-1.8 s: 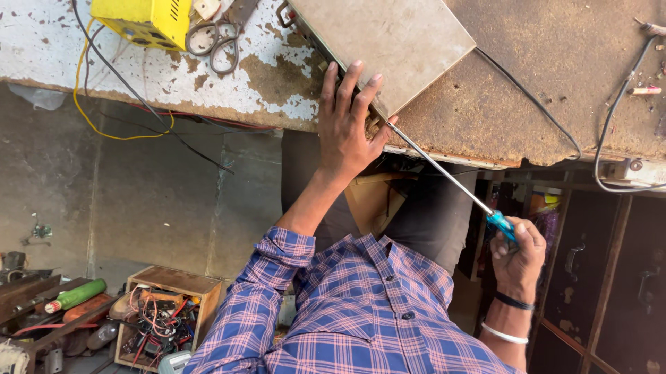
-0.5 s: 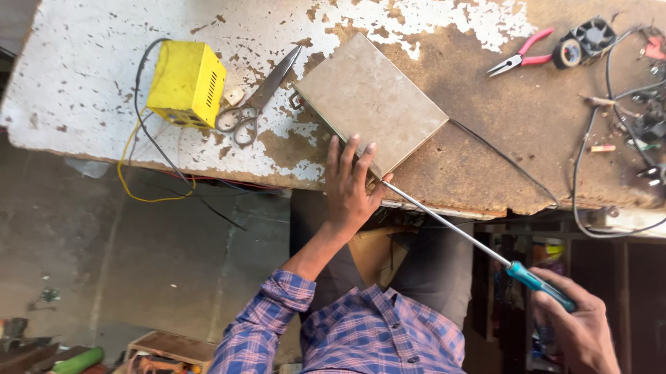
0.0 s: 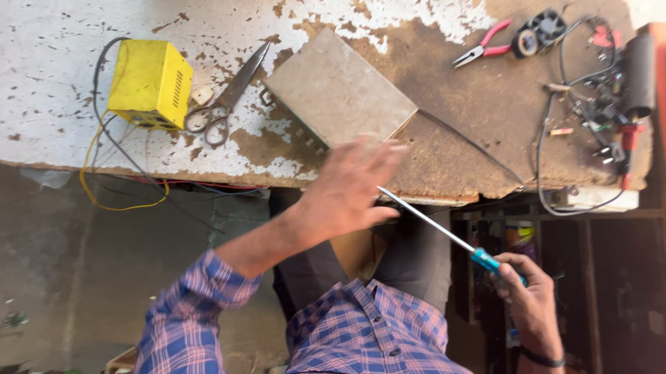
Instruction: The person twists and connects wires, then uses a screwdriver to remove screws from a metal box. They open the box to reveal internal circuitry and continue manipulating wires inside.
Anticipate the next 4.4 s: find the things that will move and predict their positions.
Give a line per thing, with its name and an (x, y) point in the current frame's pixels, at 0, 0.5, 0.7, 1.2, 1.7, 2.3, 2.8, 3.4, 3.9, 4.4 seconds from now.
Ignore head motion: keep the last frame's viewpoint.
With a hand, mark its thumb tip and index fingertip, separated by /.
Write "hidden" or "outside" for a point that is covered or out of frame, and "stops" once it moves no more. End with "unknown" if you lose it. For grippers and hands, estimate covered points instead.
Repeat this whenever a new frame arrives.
long screwdriver with teal handle: (450, 235) (445, 234) (442, 234) (444, 235) (457, 234) (458, 226) (457, 219) (464, 222) (465, 218) (458, 216)
beige metal box with cord: (341, 96) (341, 96) (341, 96) (355, 90) (355, 94) (355, 93) (347, 89) (352, 81) (348, 88) (349, 98)
right hand: (504, 268)/(498, 262) (504, 263)/(497, 257) (510, 271)/(496, 271) (505, 274)/(483, 283) (510, 266)/(499, 268) (533, 259)/(512, 259) (521, 251)/(505, 249) (517, 259)/(510, 254) (521, 246)/(512, 241) (518, 245)/(514, 237)

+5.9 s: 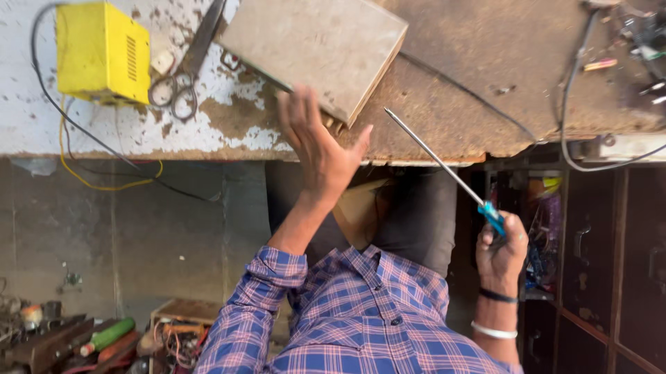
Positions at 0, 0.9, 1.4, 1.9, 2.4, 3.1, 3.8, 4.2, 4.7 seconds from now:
long screwdriver with teal handle: (447, 170) (448, 170) (449, 169) (449, 171) (451, 166) (455, 163) stops
beige metal box with cord: (314, 47) (311, 50) (303, 48) (302, 39) (298, 43) (300, 40) (293, 39) stops
left hand: (373, 124)/(322, 88) (359, 117)/(300, 85) stops
right hand: (515, 218)/(500, 214) (515, 197)/(506, 202) (516, 194)/(508, 201) (515, 199)/(508, 205) (519, 199)/(517, 199) (527, 195)/(519, 191) (532, 183)/(518, 189) (535, 187)/(522, 186) (527, 184)/(520, 195)

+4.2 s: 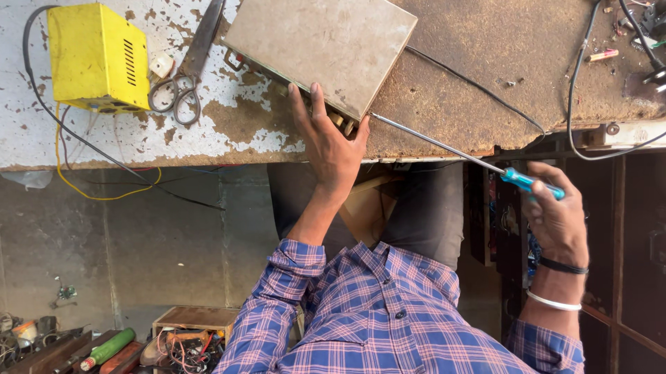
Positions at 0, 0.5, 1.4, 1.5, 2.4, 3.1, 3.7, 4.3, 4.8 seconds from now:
long screwdriver with teal handle: (466, 157) (466, 157) (452, 162) (452, 162) (572, 217) (570, 273) (418, 162) (408, 200) (489, 158)
beige metal box with cord: (321, 44) (320, 48) (322, 29) (320, 29) (332, 30) (332, 30) (288, 47) (313, 62) (324, 58)
left hand: (369, 120)/(315, 89) (370, 120)/(315, 89) (366, 116)/(367, 115) (367, 116)/(368, 115) (452, 125)/(448, 121) (363, 2)/outside (270, 122)/(255, 115) (280, 124)/(252, 102) (344, 172)/(316, 154)
right hand: (545, 180)/(531, 179) (537, 177)/(531, 188) (520, 193)/(512, 188) (526, 187)/(516, 191) (661, 225)/(634, 233) outside/(639, 255) (367, 88)/(378, 69) (358, 140)/(369, 106) (633, 128)/(587, 131)

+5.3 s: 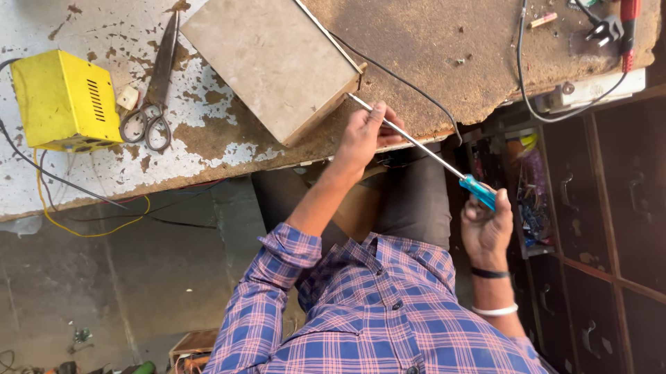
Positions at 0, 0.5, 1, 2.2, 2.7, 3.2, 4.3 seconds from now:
long screwdriver with teal handle: (427, 152) (432, 153) (434, 153) (426, 173) (381, 227) (380, 225) (375, 232)
left hand: (379, 104)/(394, 118) (381, 89)/(400, 88) (379, 88)/(399, 89) (376, 143)/(391, 137) (302, 170)/(310, 155) (296, 161)/(305, 150) (271, 158)/(267, 152)
right hand: (506, 192)/(484, 189) (495, 206)/(477, 199) (496, 203)/(479, 196) (482, 228)/(468, 219) (418, 261)/(407, 269) (420, 262)/(402, 278) (418, 257)/(409, 285)

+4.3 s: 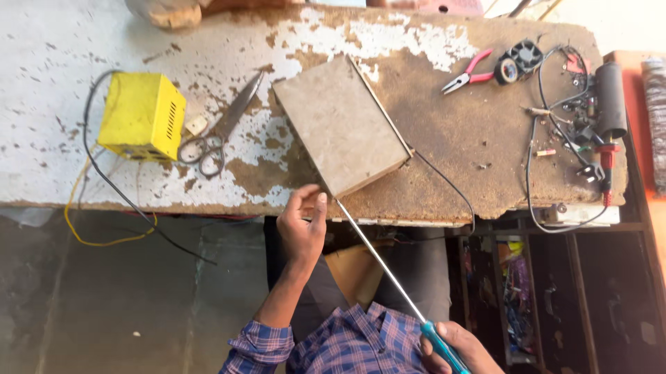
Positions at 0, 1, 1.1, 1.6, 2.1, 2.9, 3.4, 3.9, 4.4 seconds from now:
long screwdriver with teal handle: (400, 288) (443, 248) (444, 254) (448, 245) (435, 244) (445, 247) (431, 244) (440, 243) (451, 238)
beige metal box with cord: (341, 127) (356, 110) (358, 107) (357, 101) (354, 106) (356, 105) (349, 102) (361, 103) (349, 104)
left hand: (325, 195)/(320, 189) (382, 186)/(374, 142) (380, 184)/(377, 144) (369, 182)/(377, 166) (367, 184)/(372, 177) (370, 182)/(370, 177) (362, 184)/(368, 174) (375, 180)/(376, 173) (364, 187)/(365, 182)
right hand: (441, 321)/(428, 349) (514, 288)/(489, 294) (511, 289)/(485, 302) (499, 291)/(491, 286) (495, 290)/(483, 291) (496, 288)/(484, 288) (488, 283)/(470, 290) (496, 284)/(476, 282) (501, 291)/(486, 280)

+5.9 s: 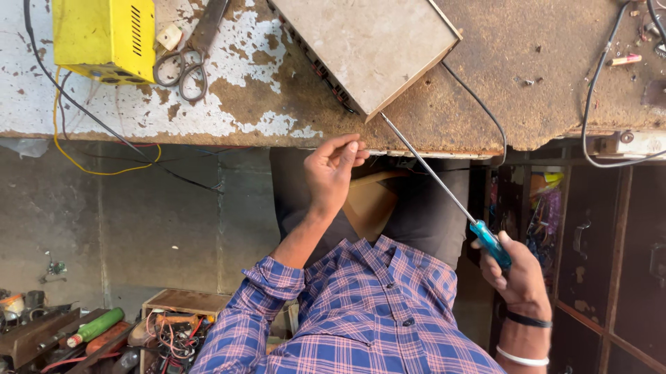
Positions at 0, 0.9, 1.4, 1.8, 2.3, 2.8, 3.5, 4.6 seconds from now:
long screwdriver with teal handle: (447, 191) (434, 185) (444, 184) (449, 190) (445, 186) (443, 181) (458, 183) (459, 178)
beige metal box with cord: (364, 36) (364, 36) (364, 36) (365, 19) outside (360, 1) outside outside
left hand: (354, 144)/(356, 135) (331, 99)/(343, 125) (376, 121)/(359, 100) (379, 92)/(403, 85) (383, 104)/(392, 94) (381, 106)/(374, 108) (380, 104)/(375, 107) (379, 100)/(373, 102)
right hand: (507, 233)/(478, 241) (486, 233)/(465, 230) (489, 235)/(486, 226) (498, 233)/(490, 227) (498, 226)/(480, 226) (502, 219)/(485, 227) (499, 228)/(493, 223) (523, 217)/(504, 211)

